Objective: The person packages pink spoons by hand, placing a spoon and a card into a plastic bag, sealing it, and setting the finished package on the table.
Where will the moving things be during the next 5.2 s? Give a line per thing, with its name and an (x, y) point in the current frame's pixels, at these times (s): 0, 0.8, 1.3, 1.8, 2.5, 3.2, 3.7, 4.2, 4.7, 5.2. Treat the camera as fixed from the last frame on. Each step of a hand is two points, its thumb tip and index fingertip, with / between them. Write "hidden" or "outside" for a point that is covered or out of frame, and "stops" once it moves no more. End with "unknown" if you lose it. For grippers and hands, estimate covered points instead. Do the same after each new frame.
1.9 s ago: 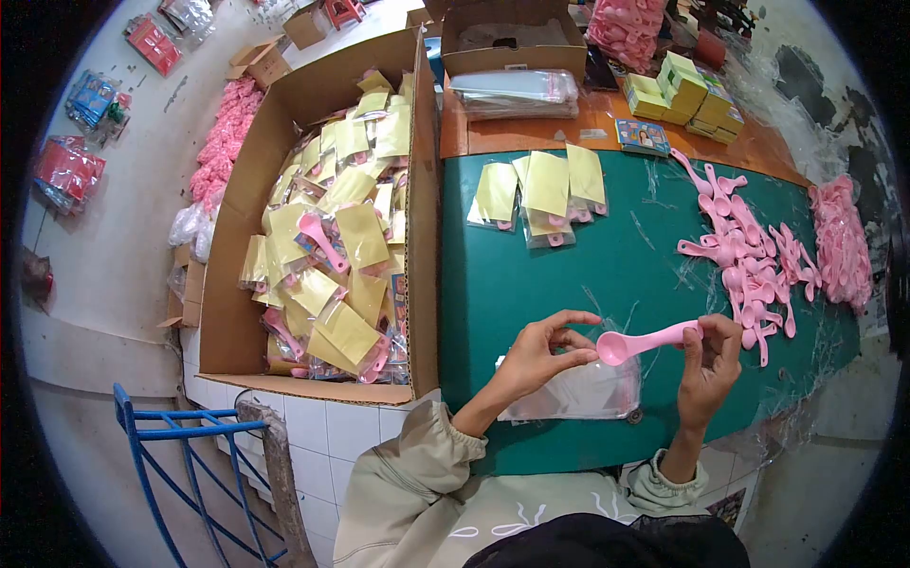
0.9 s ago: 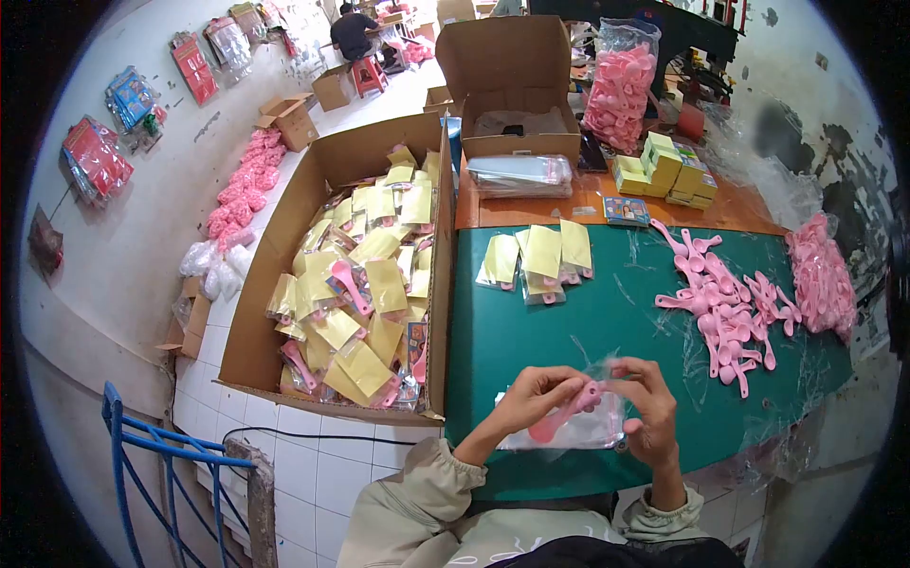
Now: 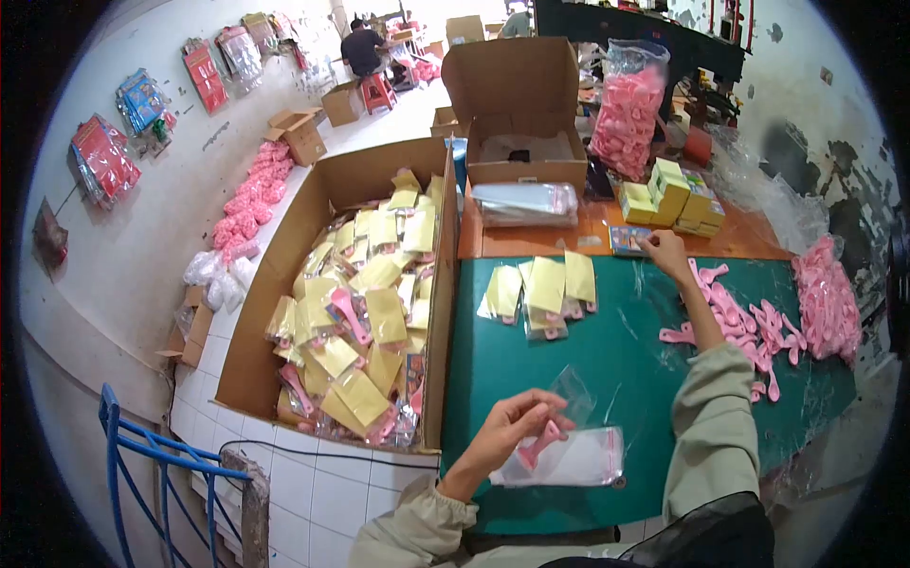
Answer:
pink plastic spoon: (542, 442) (551, 423) (560, 434) (566, 428) (577, 474) hidden hidden hidden hidden hidden
clear plastic bag: (557, 416) (567, 400) (575, 416) (578, 413) (579, 464) (569, 419) (555, 432) (558, 439) (562, 437) (568, 445)
picture card with yellow back: (633, 239) (619, 345) (638, 384) (634, 380) (595, 449) (566, 404) (556, 415) (559, 423) stops
left hand: (544, 406)/(563, 406) (557, 395)/(568, 392) (575, 401)/(588, 400) (581, 397)/(593, 399) (577, 460)/(582, 399) (535, 465)/(526, 425) (534, 480)/(533, 437) (541, 473)/(536, 430) (547, 465)/(566, 451) (545, 479)/(548, 465)
right hand: (636, 247)/(646, 251) (641, 334)/(647, 314) (658, 372)/(656, 361) (657, 370)/(655, 358) (616, 431)/(623, 422) (584, 461)/(589, 439) (545, 489)/(552, 476) (552, 506)/(556, 495) (736, 367)/(736, 345) (590, 470)/(593, 458)

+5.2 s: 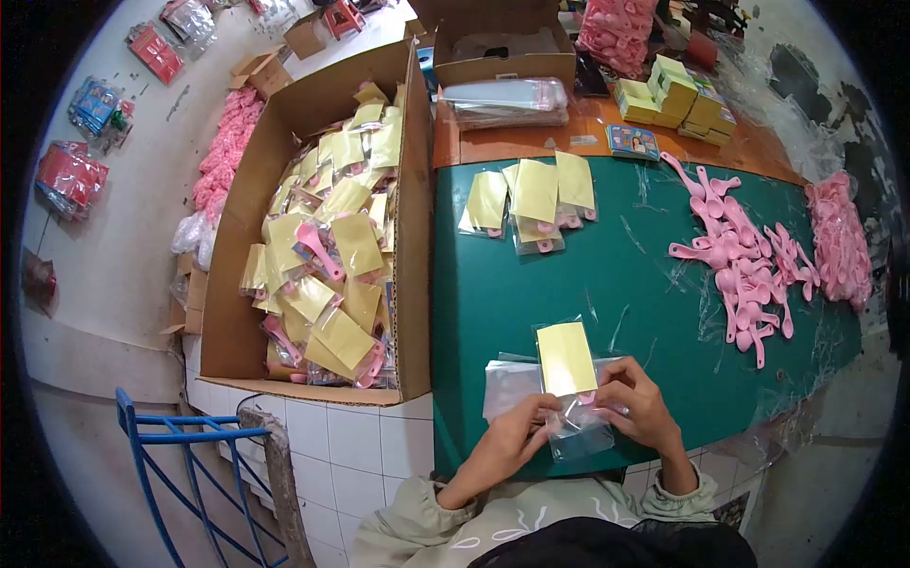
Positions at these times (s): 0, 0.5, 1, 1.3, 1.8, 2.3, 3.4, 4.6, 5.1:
clear plastic bag: (570, 381) (563, 375) (563, 378) (562, 377) (539, 205) stops
picture card with yellow back: (566, 358) (563, 365) (562, 369) (560, 370) (540, 197) stops
pink plastic spoon: (684, 175) (684, 175) (684, 175) (684, 175) (676, 164) (749, 154) (635, 344) (546, 356) (540, 363)
clear plastic bag: hidden hidden hidden hidden hidden (567, 386) (573, 375) (561, 327) (554, 334)
picture card with yellow back: (633, 141) (633, 141) (633, 141) (633, 141) (633, 141) (633, 141) (633, 141) (634, 143) (631, 229)
left hand: (545, 421)/(548, 405) (546, 417)/(539, 406) (546, 417)/(538, 403) (544, 415)/(540, 383) (574, 375)/(573, 340) (583, 373)/(584, 359) (580, 372)/(577, 343) (536, 309)/(568, 321) (537, 315)/(562, 326)
right hand: (595, 411)/(598, 399) (588, 397)/(594, 395) (587, 400)/(588, 379) (588, 402)/(586, 375) (670, 158)/(673, 153) (744, 150)/(749, 144) (668, 333)/(694, 317) (648, 136)/(658, 137) (660, 195)/(663, 195)

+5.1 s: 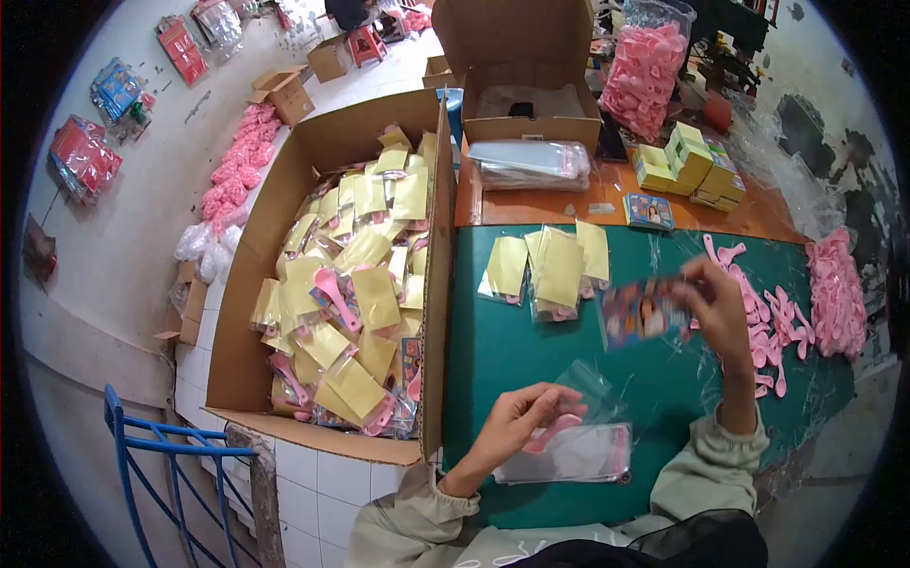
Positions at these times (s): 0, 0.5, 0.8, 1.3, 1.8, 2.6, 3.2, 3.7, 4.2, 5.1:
pink plastic spoon: (552, 430) (566, 470) (580, 470) (570, 476) (593, 414) hidden hidden hidden hidden hidden
clear plastic bag: (567, 406) (578, 457) (587, 461) (583, 463) (602, 409) (549, 438) (549, 440) (572, 442) (559, 431) (552, 432)
picture card with yellow back: (646, 311) (618, 453) (607, 460) (594, 459) (601, 405) (547, 422) (548, 424) (568, 431) (558, 414) (551, 425)
left hand: (555, 390)/(574, 398) (585, 437)/(593, 436) (586, 453)/(593, 409) (553, 470)/(562, 420) (543, 442)/(528, 398) (524, 498)/(525, 465) (521, 494)/(521, 462) (562, 469)/(554, 427) (549, 466)/(564, 453) (543, 476)/(540, 470)
right hand: (676, 283)/(679, 282) (636, 437)/(647, 422) (603, 464)/(609, 448) (617, 460)/(631, 456) (610, 444)/(620, 425) (555, 485)/(549, 459) (546, 507)/(549, 498) (602, 517)/(603, 505) (737, 373)/(742, 345) (583, 459)/(583, 456)

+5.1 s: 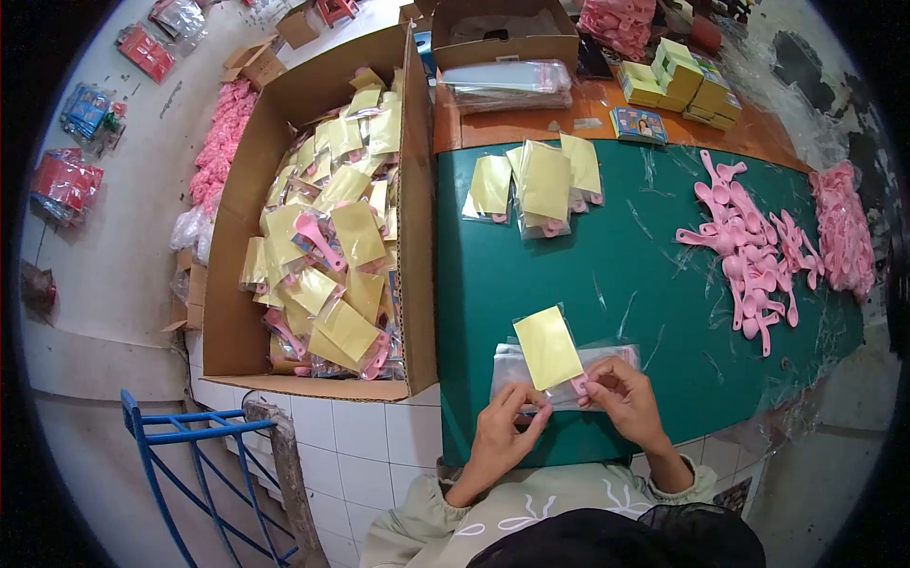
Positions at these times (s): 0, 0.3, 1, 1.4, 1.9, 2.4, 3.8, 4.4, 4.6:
clear plastic bag: (552, 356) (549, 354) (557, 326) (590, 218) stops
picture card with yellow back: (549, 348) (545, 343) (554, 316) (593, 210) stops
pink plastic spoon: (712, 176) (712, 176) (712, 176) (712, 166) (754, 153) (668, 323) (573, 341) (551, 332) (551, 344)
clear plastic bag: hidden hidden hidden hidden (577, 374) (591, 355) (579, 324) (574, 309) (577, 314)
left hand: (547, 408)/(543, 400) (547, 403)/(540, 397) (546, 374)/(540, 336) (580, 362)/(581, 328) (593, 361)/(594, 349) (597, 352)/(590, 328) (570, 301)/(595, 308) (542, 301)/(572, 305) (551, 308)/(579, 307)
right hand: (588, 387)/(588, 383) (588, 376)/(588, 373) (597, 357)/(590, 331) (707, 157)/(708, 150) (775, 150)/(780, 143) (697, 310)/(713, 297) (660, 347)/(606, 309) (660, 115)/(673, 115) (674, 111)/(678, 106)

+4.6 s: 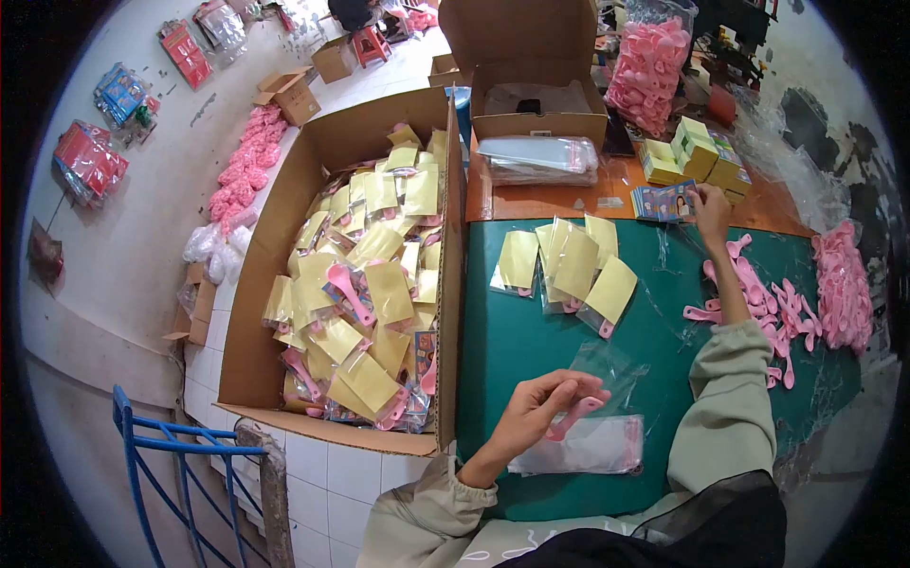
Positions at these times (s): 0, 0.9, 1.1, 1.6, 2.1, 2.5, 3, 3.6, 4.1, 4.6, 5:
pink plastic spoon: (573, 415) (576, 452) (581, 453) (578, 450) (592, 446) (594, 455) (597, 464) (590, 464) hidden hidden hidden
clear plastic bag: (594, 388) (591, 433) (595, 434) (595, 430) (609, 430) (612, 446) (600, 450) (603, 458) (595, 426) (587, 430) (585, 434)
picture card with yellow back: (670, 202) (667, 405) (665, 408) (671, 406) (653, 421) (629, 443) (608, 442) (613, 453) (592, 409) (587, 413) (585, 417)
left hand: (573, 382)/(595, 381) (597, 417)/(613, 418) (603, 422)/(617, 421) (602, 412)/(618, 415) (609, 424)/(614, 420) (620, 439)/(635, 411) (583, 456)/(585, 400) (561, 464)/(572, 438) (556, 457)/(547, 414) (555, 480)/(554, 443) (542, 471)/(551, 445)
right hand: (690, 193)/(694, 187) (698, 392)/(698, 382) (697, 397)/(698, 384) (698, 396)/(700, 384) (679, 412)/(684, 400) (656, 440)/(663, 426) (619, 450)/(634, 438) (626, 460)/(639, 457) (599, 467)/(606, 433) (582, 493)/(585, 479) (577, 496)/(583, 485)

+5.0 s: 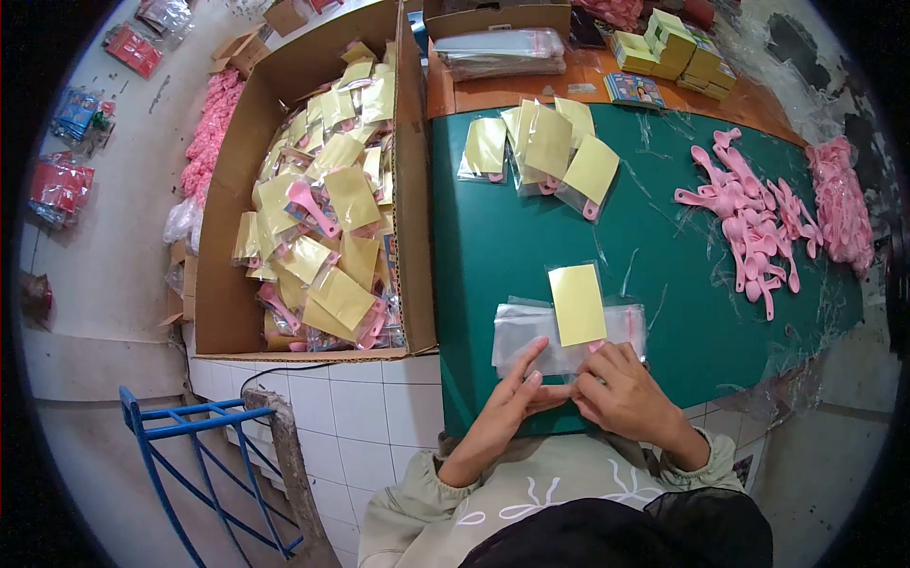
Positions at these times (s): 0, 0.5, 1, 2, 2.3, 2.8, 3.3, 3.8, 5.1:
clear plastic bag: (580, 325) (581, 326) (571, 310) (568, 310) (566, 309) (567, 311) (565, 310) (559, 310) (514, 108)
picture card with yellow back: (577, 305) (579, 307) (567, 289) (564, 287) (564, 286) (558, 283) (560, 299) (556, 298) (508, 108)
left hand: (536, 372)/(544, 343) (567, 371)/(565, 331) (556, 359)/(562, 332) (549, 348)/(552, 324) (551, 354)/(560, 336) (543, 355)/(556, 341) (544, 362)/(543, 351) (539, 348)/(531, 344) (587, 331)/(591, 299)
right hand: (580, 401)/(584, 387) (584, 414)/(586, 402) (597, 393)/(599, 372) (621, 384)/(625, 371) (775, 251)/(776, 246) (597, 343)/(600, 326) (594, 345)/(597, 338) (588, 334)/(592, 331) (689, 195)/(684, 182)

